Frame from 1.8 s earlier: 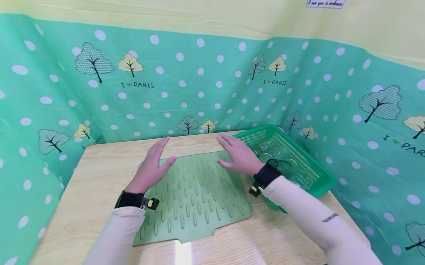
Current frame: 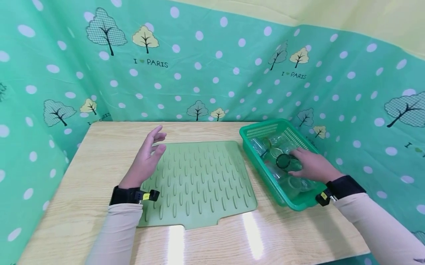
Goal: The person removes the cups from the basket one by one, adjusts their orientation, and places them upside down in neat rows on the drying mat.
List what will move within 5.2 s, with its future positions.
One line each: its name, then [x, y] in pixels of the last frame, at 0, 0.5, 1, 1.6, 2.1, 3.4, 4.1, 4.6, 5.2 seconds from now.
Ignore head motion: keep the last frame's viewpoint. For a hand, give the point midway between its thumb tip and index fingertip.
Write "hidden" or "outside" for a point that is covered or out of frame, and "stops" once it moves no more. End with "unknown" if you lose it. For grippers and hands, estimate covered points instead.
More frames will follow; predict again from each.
dark gray glass cup: [286, 162] [289, 150] [282, 137] [234, 139] [205, 146] [180, 152] [172, 151] [162, 147] [157, 148]
left hand: [159, 135] [162, 136] [166, 139] [171, 140] [175, 143] [179, 150] [171, 151] [160, 147] [156, 149]
right hand: [289, 165] [290, 153] [282, 140] [233, 140] [202, 148] [178, 153] [181, 161] [204, 169] [205, 170]

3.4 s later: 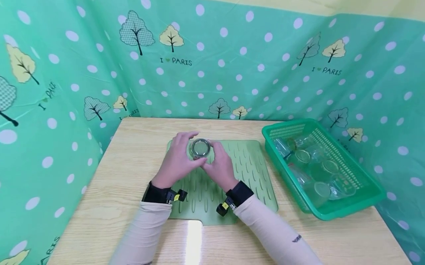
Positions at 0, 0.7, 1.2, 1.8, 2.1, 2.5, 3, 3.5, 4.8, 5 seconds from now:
dark gray glass cup: [200, 149] [193, 147] [183, 143] [179, 145] [180, 146] [181, 148] [180, 147] stops
left hand: [199, 147] [192, 147] [181, 143] [177, 145] [178, 146] [178, 147] [177, 146] [174, 144] [210, 142] [210, 142]
right hand: [199, 150] [201, 158] [224, 168] stops

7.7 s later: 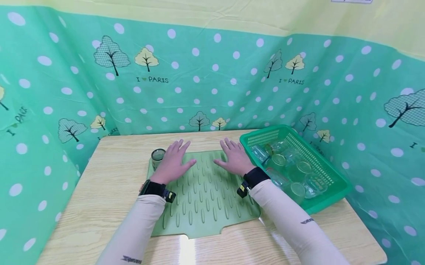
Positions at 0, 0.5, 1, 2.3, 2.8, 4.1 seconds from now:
right hand: [215, 151] [217, 153] [215, 153] [275, 154] [277, 157] [274, 161]

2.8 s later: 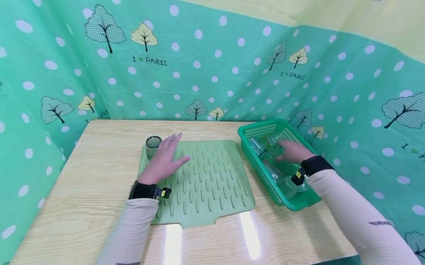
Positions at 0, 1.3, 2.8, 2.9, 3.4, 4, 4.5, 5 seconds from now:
light green glass cup: [275, 152] [273, 152] [275, 151] [275, 152] [274, 151] [275, 150] [277, 139] [250, 129]
right hand: [275, 151] [272, 155] [273, 156] [273, 155] [272, 156] [273, 152] [276, 140] [251, 126]

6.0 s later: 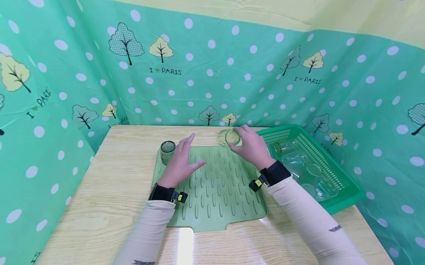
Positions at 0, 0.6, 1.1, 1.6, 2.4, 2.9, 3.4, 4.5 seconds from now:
light green glass cup: [229, 138] [220, 141] [219, 144] [216, 146] [213, 148] [213, 150] [209, 150] [208, 152]
left hand: [196, 148] [201, 148] [204, 151] [208, 148] [208, 149] [208, 152] [204, 151] [204, 152]
right hand: [229, 137] [220, 140] [218, 143] [215, 145] [211, 148] [212, 150] [229, 161] [232, 170]

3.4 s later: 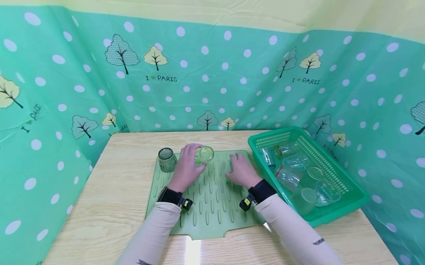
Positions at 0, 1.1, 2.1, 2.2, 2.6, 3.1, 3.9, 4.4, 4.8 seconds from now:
left hand: [201, 156] [201, 156] [202, 157] [202, 157] [202, 157] [197, 155] [187, 157] [189, 158] [193, 158]
right hand: [226, 165] [230, 174] [231, 175] [231, 175] [230, 175] [231, 175] [225, 159] stops

